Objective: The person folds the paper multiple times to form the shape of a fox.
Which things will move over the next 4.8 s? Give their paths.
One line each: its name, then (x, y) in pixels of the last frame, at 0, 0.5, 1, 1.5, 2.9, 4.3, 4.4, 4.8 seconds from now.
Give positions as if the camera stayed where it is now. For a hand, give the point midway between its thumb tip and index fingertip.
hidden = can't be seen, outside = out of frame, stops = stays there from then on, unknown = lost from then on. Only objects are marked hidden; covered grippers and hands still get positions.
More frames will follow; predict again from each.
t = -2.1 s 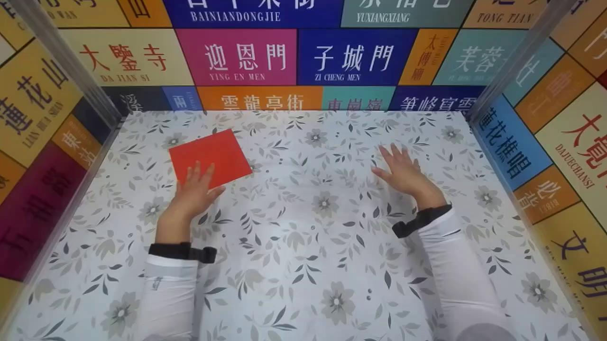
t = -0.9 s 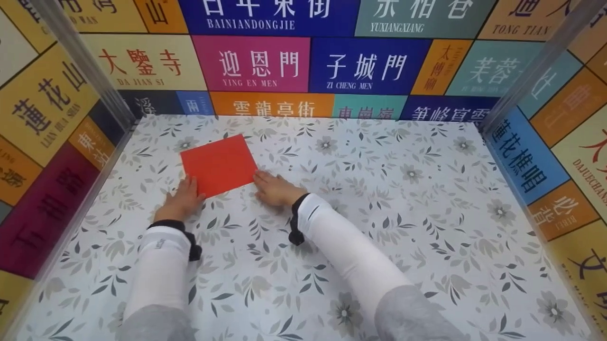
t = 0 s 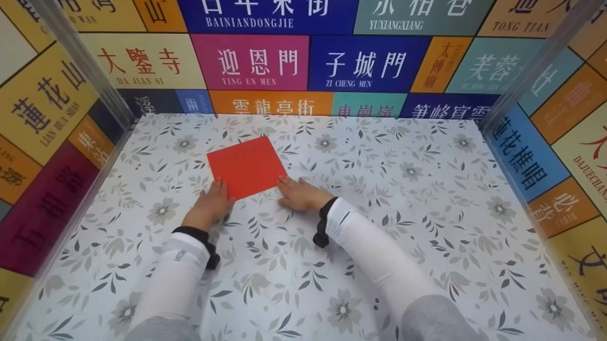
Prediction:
red origami paper: (247, 168) (291, 182) (312, 199) (324, 222) (330, 232) stops
left hand: (236, 185) (279, 203) (300, 221) (310, 250) (290, 227) unknown
right hand: (283, 187) (327, 206) (354, 226) (370, 246) (375, 254) (380, 242) stops

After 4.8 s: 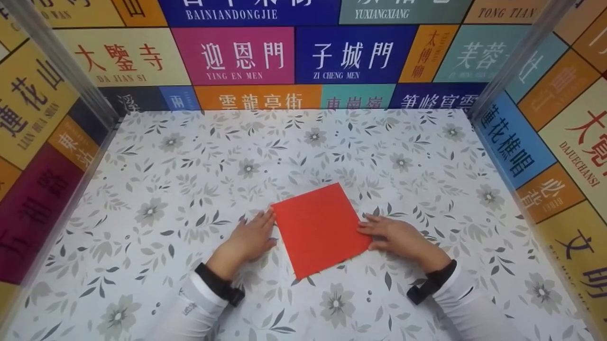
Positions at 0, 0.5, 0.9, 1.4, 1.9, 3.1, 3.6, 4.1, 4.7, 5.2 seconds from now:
red origami paper: (321, 229) (320, 229) (319, 227) (319, 228) (313, 227) (298, 222) stops
right hand: (368, 234) (366, 228) (367, 227) (365, 227) (353, 216) (290, 197) (288, 199) stops

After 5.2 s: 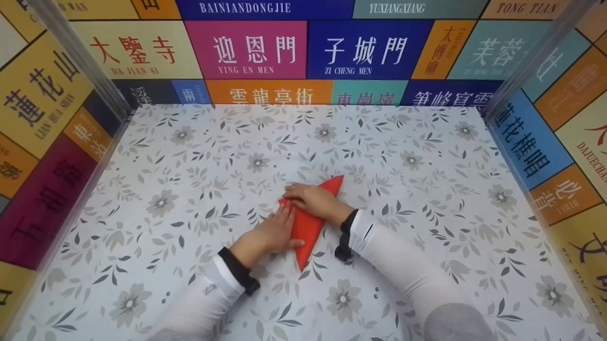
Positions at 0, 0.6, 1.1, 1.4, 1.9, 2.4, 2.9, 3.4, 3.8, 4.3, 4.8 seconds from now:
right hand: (293, 195) (293, 195) (302, 198) (316, 203) (320, 207) stops

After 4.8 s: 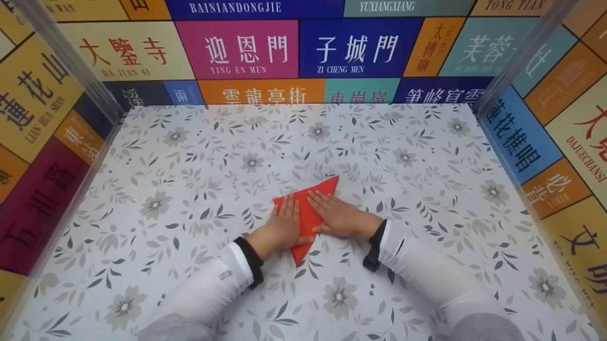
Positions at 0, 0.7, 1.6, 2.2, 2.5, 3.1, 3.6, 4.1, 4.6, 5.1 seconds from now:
left hand: (313, 216) (309, 232) unknown

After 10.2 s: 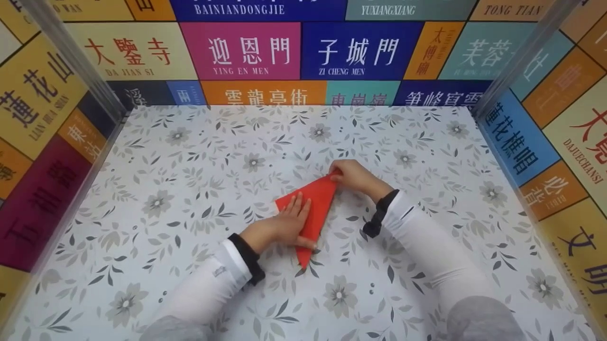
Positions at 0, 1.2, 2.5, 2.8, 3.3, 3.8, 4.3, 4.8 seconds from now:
red origami paper: (313, 208) (309, 225) (304, 185) (308, 186) (318, 198) (318, 207) stops
left hand: (320, 216) (316, 195) (292, 167) (293, 169) (293, 165) (308, 199) stops
right hand: (337, 174) (330, 174) (347, 181) (351, 182) (358, 187) (354, 190) (356, 172) (337, 197)

